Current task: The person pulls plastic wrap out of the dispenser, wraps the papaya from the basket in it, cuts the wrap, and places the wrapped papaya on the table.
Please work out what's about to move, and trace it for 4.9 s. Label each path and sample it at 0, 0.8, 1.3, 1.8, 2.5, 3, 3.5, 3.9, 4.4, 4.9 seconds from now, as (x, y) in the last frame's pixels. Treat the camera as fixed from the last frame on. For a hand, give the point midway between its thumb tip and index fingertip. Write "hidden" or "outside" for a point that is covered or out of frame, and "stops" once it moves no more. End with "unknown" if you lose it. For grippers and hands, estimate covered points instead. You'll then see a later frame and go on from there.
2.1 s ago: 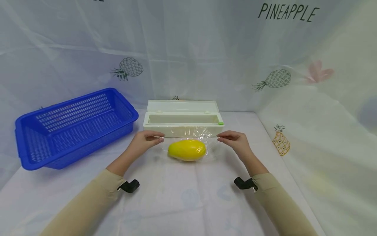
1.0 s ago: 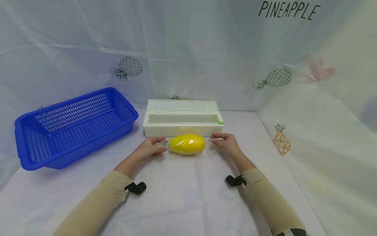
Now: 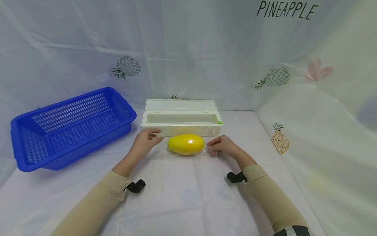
left hand: (163, 137) (192, 139) (186, 142) (187, 145) (187, 140) (189, 141) (188, 139) stops
right hand: (210, 149) (207, 134) (189, 145) (190, 143) (188, 145) (190, 140) (191, 142) (192, 140) (192, 139) (189, 142)

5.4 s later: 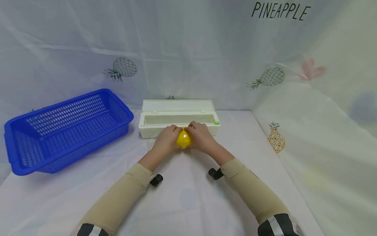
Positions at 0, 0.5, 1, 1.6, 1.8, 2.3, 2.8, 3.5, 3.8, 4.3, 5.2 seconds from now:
small green slide cutter: (217, 123) (217, 123) (217, 123) (217, 123) (217, 123) (217, 123) (217, 123) (219, 122) (218, 123) (212, 122) (183, 124)
left hand: (182, 139) (182, 140) (182, 140) (183, 139) (184, 134) (195, 126) (210, 123) (219, 123) (218, 125) (212, 125) (181, 126)
right hand: (185, 139) (187, 140) (185, 140) (186, 140) (186, 140) (205, 130) (216, 123) (214, 123) stops

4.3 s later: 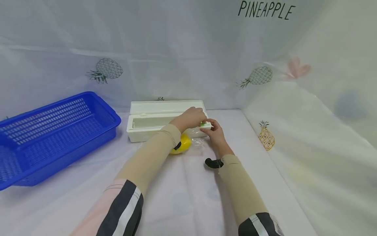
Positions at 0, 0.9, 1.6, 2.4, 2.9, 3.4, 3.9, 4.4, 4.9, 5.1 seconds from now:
yellow papaya: (181, 144) (181, 144) (181, 144) (181, 144) (181, 144) (181, 144) (181, 144) (181, 144) (181, 144) (170, 150)
sheet of clear plastic wrap: (184, 142) (184, 142) (184, 142) (184, 142) (184, 142) (184, 142) (184, 142) (184, 142) (184, 142) (167, 149)
small green slide cutter: (203, 123) (173, 126) (147, 128) (131, 129) hidden hidden hidden hidden hidden hidden
left hand: (203, 126) (172, 128) (147, 131) (125, 131) (146, 127) (165, 130) stops
right hand: (205, 125) (204, 124) (204, 124) (204, 124) (204, 124) (204, 124) (206, 123) (189, 122) (178, 134) (176, 140)

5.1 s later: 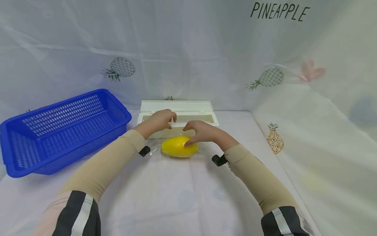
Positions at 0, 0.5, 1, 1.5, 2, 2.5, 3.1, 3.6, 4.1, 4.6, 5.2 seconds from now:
yellow papaya: (180, 147) (180, 145) (180, 144) (179, 144) (182, 144) (181, 145) (176, 147) (176, 148) (181, 148) (182, 152) (179, 156)
sheet of clear plastic wrap: (179, 145) (180, 143) (179, 142) (178, 143) (182, 143) (181, 144) (176, 147) (176, 148) (181, 149) (184, 154) (180, 159)
left hand: (173, 127) (170, 131) (171, 138) (172, 142) (174, 149) (172, 152) (171, 155) (174, 150) (174, 142) (179, 145) (179, 148)
right hand: (184, 139) (187, 138) (187, 137) (187, 137) (188, 139) (182, 139) (178, 150) (178, 153) (188, 150) (187, 148) (182, 155)

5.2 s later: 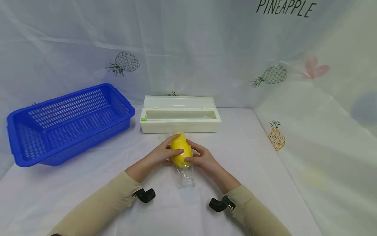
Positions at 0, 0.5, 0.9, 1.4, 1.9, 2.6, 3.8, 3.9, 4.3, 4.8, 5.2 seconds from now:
left hand: (182, 143) (182, 143) (183, 142) (184, 143) (184, 143) (178, 167) (175, 178) (175, 177) (172, 176) (169, 173) (168, 163)
right hand: (185, 151) (189, 157) (194, 164) (196, 158) (186, 151) (186, 149) (186, 159) (186, 164) (187, 179) (184, 168) (185, 161)

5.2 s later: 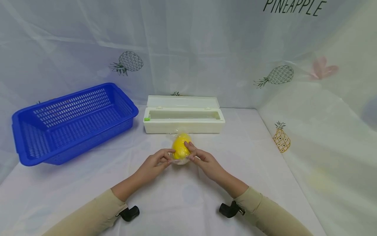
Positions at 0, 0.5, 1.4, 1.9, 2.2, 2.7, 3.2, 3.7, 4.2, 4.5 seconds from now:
left hand: (172, 164) (178, 157) (181, 156) (182, 150) (182, 153) (184, 151) (181, 158) (181, 154) (179, 148) (179, 148)
right hand: (188, 162) (188, 160) (188, 155) (187, 149) (189, 152) (191, 146) (188, 142) stops

